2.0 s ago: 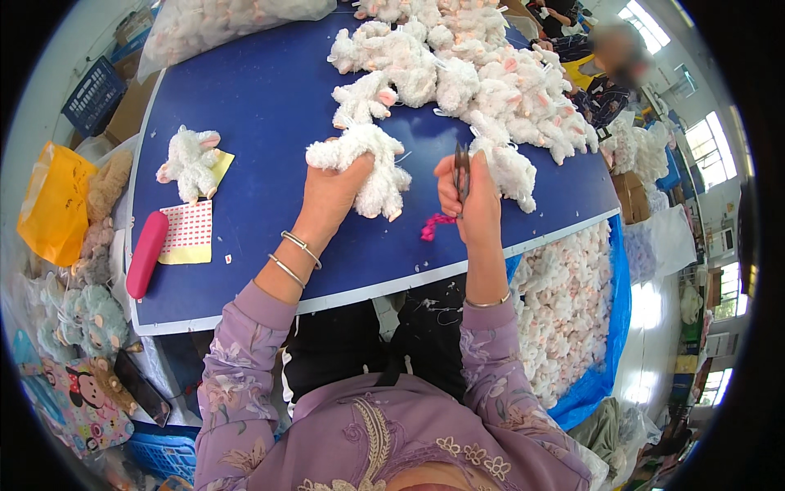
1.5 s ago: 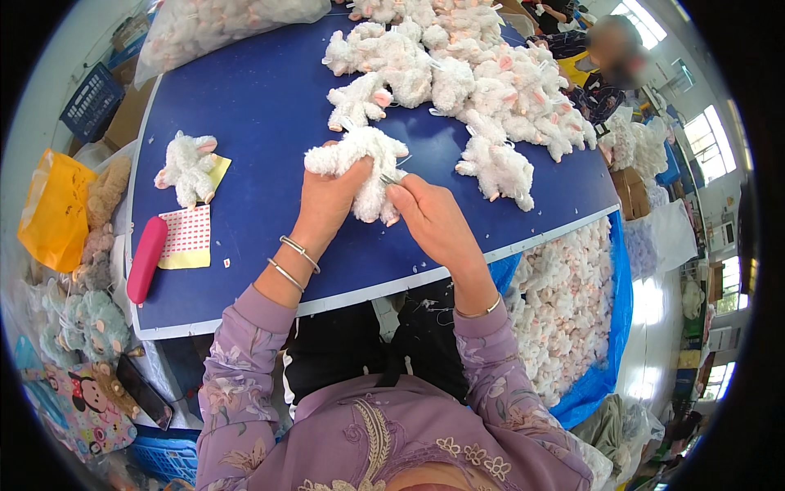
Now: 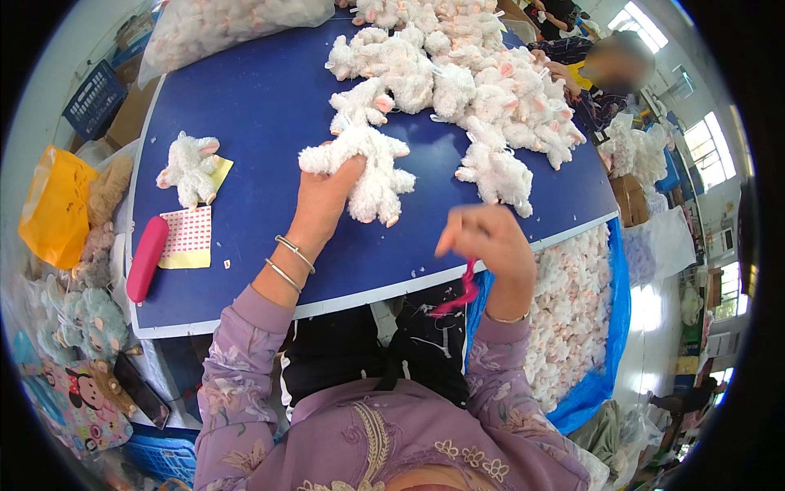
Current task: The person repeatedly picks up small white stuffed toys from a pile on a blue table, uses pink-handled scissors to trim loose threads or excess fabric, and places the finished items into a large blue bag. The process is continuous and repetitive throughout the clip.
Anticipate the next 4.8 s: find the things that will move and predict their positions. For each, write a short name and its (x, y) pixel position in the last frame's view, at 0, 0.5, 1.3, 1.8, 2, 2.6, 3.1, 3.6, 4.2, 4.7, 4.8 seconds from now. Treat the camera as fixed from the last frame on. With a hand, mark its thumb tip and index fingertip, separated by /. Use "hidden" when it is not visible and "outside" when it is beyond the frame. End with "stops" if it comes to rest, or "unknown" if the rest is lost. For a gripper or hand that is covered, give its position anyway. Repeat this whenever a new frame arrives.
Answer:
thread snips with pink cord: (472, 228) (516, 185) (449, 158) (485, 137) (461, 141) (583, 184) (515, 179) (429, 177) (444, 177) stops
white plush lamb: (364, 168) (366, 165) (412, 158) (408, 171) (403, 180) (685, 177) hidden hidden hidden hidden hidden
white plush lamb: (497, 174) (497, 174) (497, 174) (497, 174) (497, 174) (497, 174) (434, 197) (418, 200) (429, 191) (423, 194) (422, 195)
left hand: (361, 159)/(360, 147) (358, 158)/(359, 140) (413, 213)/(397, 154) (393, 192)/(397, 185) (400, 209)/(401, 196) (398, 204)/(409, 202) (382, 190)/(382, 161) (371, 201)/(370, 175) (377, 194)/(371, 166) (374, 198)/(372, 185) (369, 196)/(368, 184)
right hand: (455, 241)/(458, 249) (491, 187)/(486, 201) (417, 154)/(422, 160) (466, 133)/(455, 139) (435, 144)/(432, 154) (569, 175)/(565, 164) (426, 193)/(428, 173) (407, 196)/(407, 180) (427, 182)/(423, 174) (424, 186)/(418, 175) (425, 189)/(418, 176)

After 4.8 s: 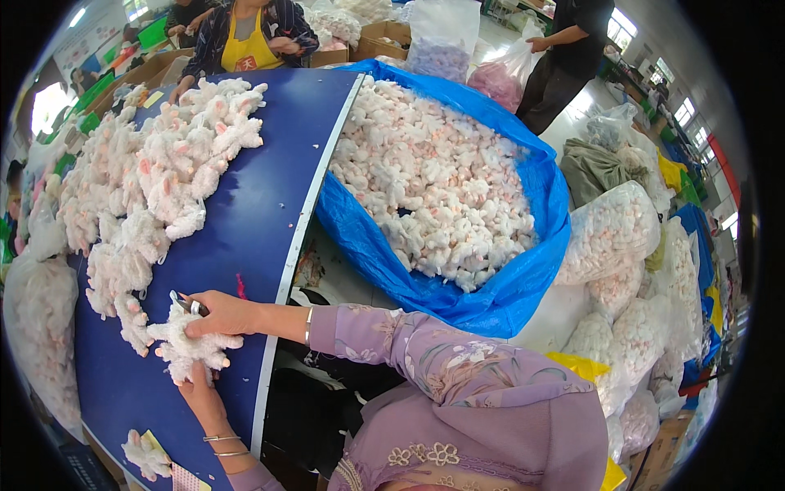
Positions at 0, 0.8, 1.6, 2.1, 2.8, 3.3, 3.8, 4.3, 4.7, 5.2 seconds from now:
thread snips with pink cord: (191, 304) (194, 313) (186, 323) (186, 320) (181, 307) (158, 301) (168, 314) (173, 276) (169, 303) (174, 303)
white plush lamb: (191, 341) (195, 351) (187, 368) (202, 370) (194, 357) (186, 357) (161, 358) (151, 353) (155, 355) (186, 354)
left hand: (195, 361)/(189, 352) (178, 370)/(179, 353) (159, 372)/(166, 364) (162, 375)/(173, 361) (211, 368)/(204, 358) (196, 365)/(199, 358) (176, 362)/(182, 355) (167, 359)/(186, 354) (183, 355)/(186, 353) (184, 352)/(186, 344)
right hand: (190, 334)/(184, 325) (197, 348)/(184, 336) (187, 359)/(180, 338) (182, 347)/(187, 341) (181, 341)/(188, 334) (153, 332)/(166, 332) (168, 333)/(178, 333) (168, 294)/(167, 296) (171, 312)/(165, 313) (173, 320)/(174, 325)

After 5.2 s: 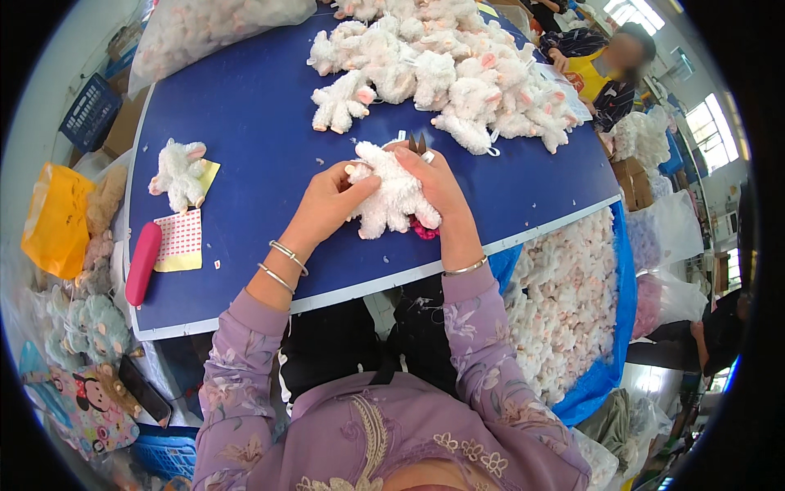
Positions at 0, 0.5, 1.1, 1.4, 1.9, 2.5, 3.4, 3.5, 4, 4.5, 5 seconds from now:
thread snips with pink cord: (417, 146) (430, 166) (438, 151) (426, 171) (428, 179) (417, 173) (403, 165) (399, 163) (400, 164) (396, 173) (407, 165)
white plush lamb: (390, 188) (372, 156) (371, 165) (362, 161) (364, 171) (378, 176) (353, 183) (354, 189) (346, 175) (348, 185) (326, 177)
left hand: (374, 178)/(371, 173) (346, 156)/(353, 161) (368, 169)/(367, 156) (349, 153)/(358, 146) (333, 148)/(352, 154) (359, 179)/(357, 163) (347, 180)/(340, 165) (346, 181)/(340, 167) (329, 158)/(334, 153) (337, 167)/(341, 156) (298, 143)/(320, 142)
right hand: (400, 152)/(388, 154) (430, 142)/(406, 151) (418, 148)/(409, 160) (400, 171)/(395, 172) (411, 181)/(412, 179) (402, 176)/(407, 171) (382, 182)/(387, 172) (381, 184)/(384, 175) (379, 178)/(385, 176) (377, 182)/(380, 185) (383, 170)/(382, 179)

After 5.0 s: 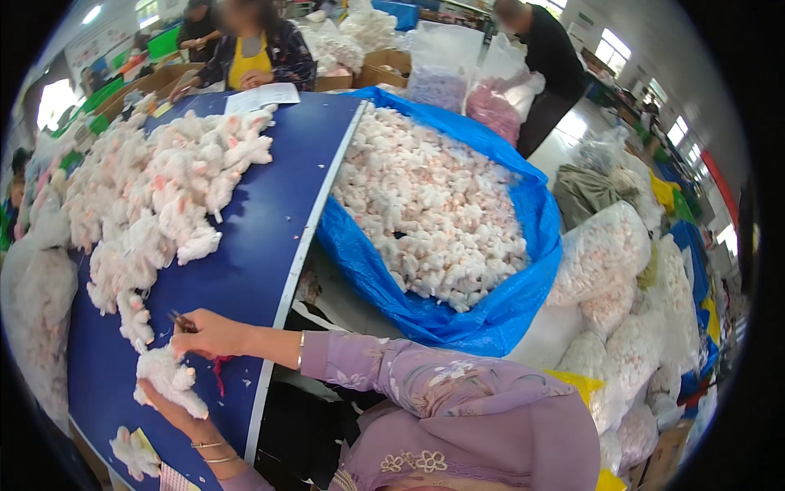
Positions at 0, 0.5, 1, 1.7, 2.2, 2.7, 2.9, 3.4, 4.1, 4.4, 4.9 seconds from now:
thread snips with pink cord: (184, 323) (185, 329) (189, 315) (190, 319) (191, 321) (187, 308) (157, 290) (156, 265) (166, 280) (165, 275) (168, 265)
white plush lamb: (169, 378) (194, 368) (202, 363) (169, 356) (183, 359) (165, 343) (145, 329) (143, 300) (140, 296) (139, 294) (144, 287)
left hand: (142, 376)/(151, 358) (175, 361)/(179, 355) (203, 363)/(195, 357) (164, 365)/(166, 357) (165, 367)/(169, 355) (155, 357)/(161, 342) (133, 340)/(140, 327) (137, 309)/(140, 303) (146, 307)/(153, 306) (160, 298)/(166, 298) (165, 300)/(172, 299)
right hand: (176, 344)/(186, 346) (183, 351)/(194, 349) (182, 327)/(199, 333) (178, 327)/(190, 341) (189, 348)/(194, 344) (177, 329)/(178, 329) (151, 314)/(158, 316) (150, 287)/(158, 289) (158, 303)/(161, 298) (155, 296)/(163, 288) (159, 279)/(168, 283)

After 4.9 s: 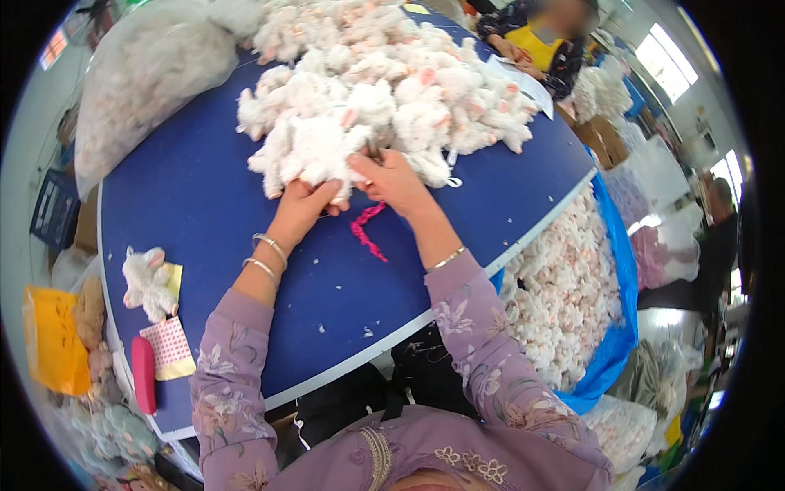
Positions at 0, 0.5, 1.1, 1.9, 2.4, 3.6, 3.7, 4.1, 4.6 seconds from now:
thread snips with pink cord: (374, 155) (383, 157) (472, 134) (411, 160) (395, 146) (394, 160) (399, 158) (390, 170) (404, 143)
white plush lamb: (324, 150) (338, 154) (656, 180) hidden hidden hidden hidden hidden hidden
white plush lamb: (428, 166) (428, 166) (428, 166) (371, 183) (373, 186) (361, 199) (365, 195) (367, 209) (379, 189)
left hand: (336, 181)/(341, 184) (315, 161)/(326, 158) (310, 157)/(328, 159) (349, 184)/(339, 149) (371, 210)/(366, 170) (354, 177)/(360, 177) (347, 171)/(361, 179) (338, 165)/(356, 181) (369, 198)/(377, 209)
right hand: (352, 159)/(355, 169) (360, 174)/(366, 175) (454, 135)/(448, 130) (396, 181)/(392, 157) (393, 151)/(378, 162) (373, 175)/(371, 170) (376, 174)/(372, 168) (372, 191)/(364, 182) (391, 148)/(381, 145)

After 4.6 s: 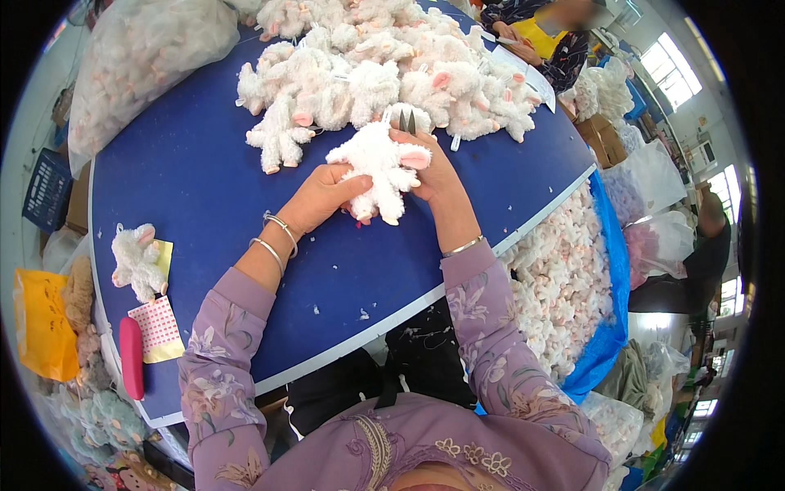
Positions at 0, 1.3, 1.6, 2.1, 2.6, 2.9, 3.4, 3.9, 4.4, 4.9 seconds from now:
thread snips with pink cord: (407, 124) (425, 130) (419, 131) (451, 119) (396, 143) (403, 130) (397, 130) (385, 124) (406, 118) (405, 121)
white plush lamb: (379, 169) (378, 155) (377, 154) (391, 139) (354, 140) (346, 143) (363, 162) (360, 169) (353, 153) (367, 154)
left hand: (369, 178)/(376, 190) (374, 177)/(361, 140) (373, 171)/(374, 156) (361, 163)/(350, 142) (358, 174)/(346, 141) (338, 165)/(340, 146) (330, 151)/(325, 138) (318, 146)/(324, 148) (291, 129)/(305, 125) (340, 163)/(345, 162)
right hand: (394, 128)/(383, 125) (406, 140)/(400, 131) (398, 132)/(396, 138) (430, 114)/(424, 118) (375, 151)/(374, 153) (383, 132)/(384, 122) (378, 138)/(376, 140) (369, 140)/(370, 142) (387, 114)/(381, 133) (384, 115)/(377, 129)

